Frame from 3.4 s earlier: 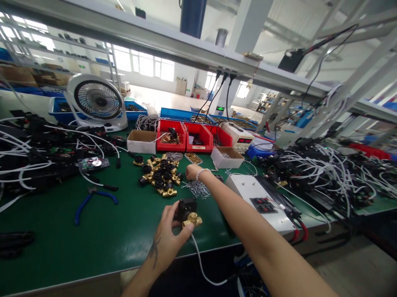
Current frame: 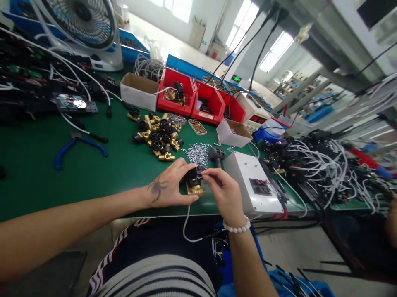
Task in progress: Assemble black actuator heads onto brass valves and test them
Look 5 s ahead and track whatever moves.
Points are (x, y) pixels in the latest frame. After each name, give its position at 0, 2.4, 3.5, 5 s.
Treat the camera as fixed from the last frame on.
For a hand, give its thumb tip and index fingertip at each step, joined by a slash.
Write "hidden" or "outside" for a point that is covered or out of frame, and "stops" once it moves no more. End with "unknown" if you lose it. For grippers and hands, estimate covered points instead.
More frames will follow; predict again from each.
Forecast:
dark rubber mallet: (218, 160) (225, 159) (214, 181) hidden
right hand: (204, 176)/(200, 176) (220, 174)/(222, 168) (239, 197)/(241, 220) unknown

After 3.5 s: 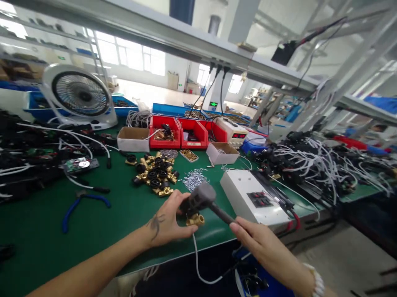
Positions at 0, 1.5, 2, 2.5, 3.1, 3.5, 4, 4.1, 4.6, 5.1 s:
dark rubber mallet: (211, 204) hidden hidden (234, 177) (178, 195) (226, 171) (261, 179) (235, 192) (222, 200) (253, 189)

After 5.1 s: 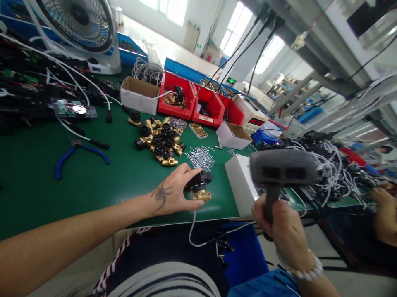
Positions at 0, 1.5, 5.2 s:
dark rubber mallet: (277, 183) (232, 183) (196, 183)
right hand: (264, 197)/(256, 220) (243, 196)/(250, 219) (199, 208)/(196, 179)

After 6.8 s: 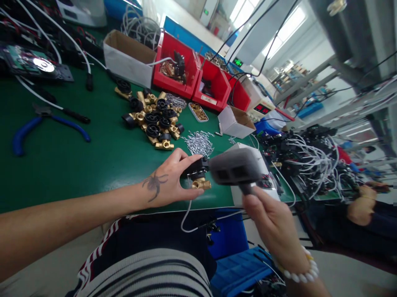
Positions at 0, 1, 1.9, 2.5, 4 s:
black actuator with brass valve and cable: (198, 172) (198, 175) (195, 177) (194, 177) (193, 153)
dark rubber mallet: (241, 176) (246, 173) (221, 177) (218, 177) (225, 168)
metal retaining pin: (195, 173) (197, 175) hidden hidden (192, 152)
left hand: (202, 190)/(203, 157) (203, 192)/(205, 159) (203, 191)/(206, 160) (205, 191)/(208, 161) (208, 178)/(192, 132)
right hand: (244, 193)/(248, 211) (244, 190)/(248, 208) (233, 190)/(241, 206) (231, 190)/(241, 207) (217, 183)/(221, 170)

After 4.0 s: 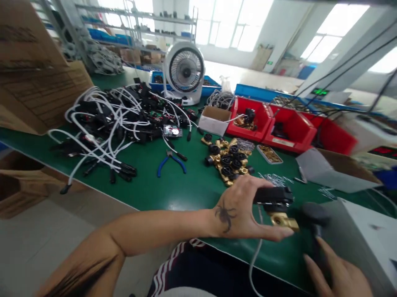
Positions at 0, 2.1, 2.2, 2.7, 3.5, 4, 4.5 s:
black actuator with brass valve and cable: (275, 205) hidden (273, 212) (281, 220) (281, 223) (276, 208) (268, 196)
dark rubber mallet: (315, 233) (305, 238) stops
metal retaining pin: (273, 204) hidden hidden hidden hidden (273, 216) (264, 199)
right hand: (302, 252)/(307, 234) (362, 218)/(363, 209) (360, 223)/(361, 215) (361, 216)/(355, 213) (374, 208)/(372, 226) (380, 206)/(373, 227) (378, 206)/(375, 229)

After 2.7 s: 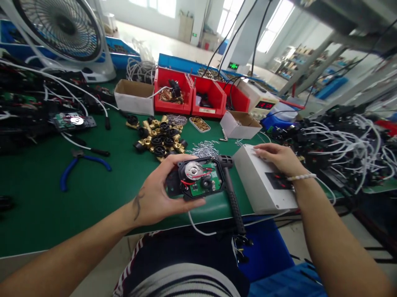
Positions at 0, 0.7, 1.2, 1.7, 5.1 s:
black actuator with brass valve and cable: (195, 179) (194, 181) (191, 170) (187, 161) hidden
metal retaining pin: hidden hidden (190, 178) (184, 165) hidden
left hand: (204, 200)/(196, 160) (203, 204)/(196, 160) (189, 164)/(193, 154) (172, 147)/(186, 150) unknown
right hand: (253, 151)/(252, 150) (258, 142)/(259, 155) (260, 140)/(259, 155) (260, 141)/(261, 156) (259, 151)/(259, 156)

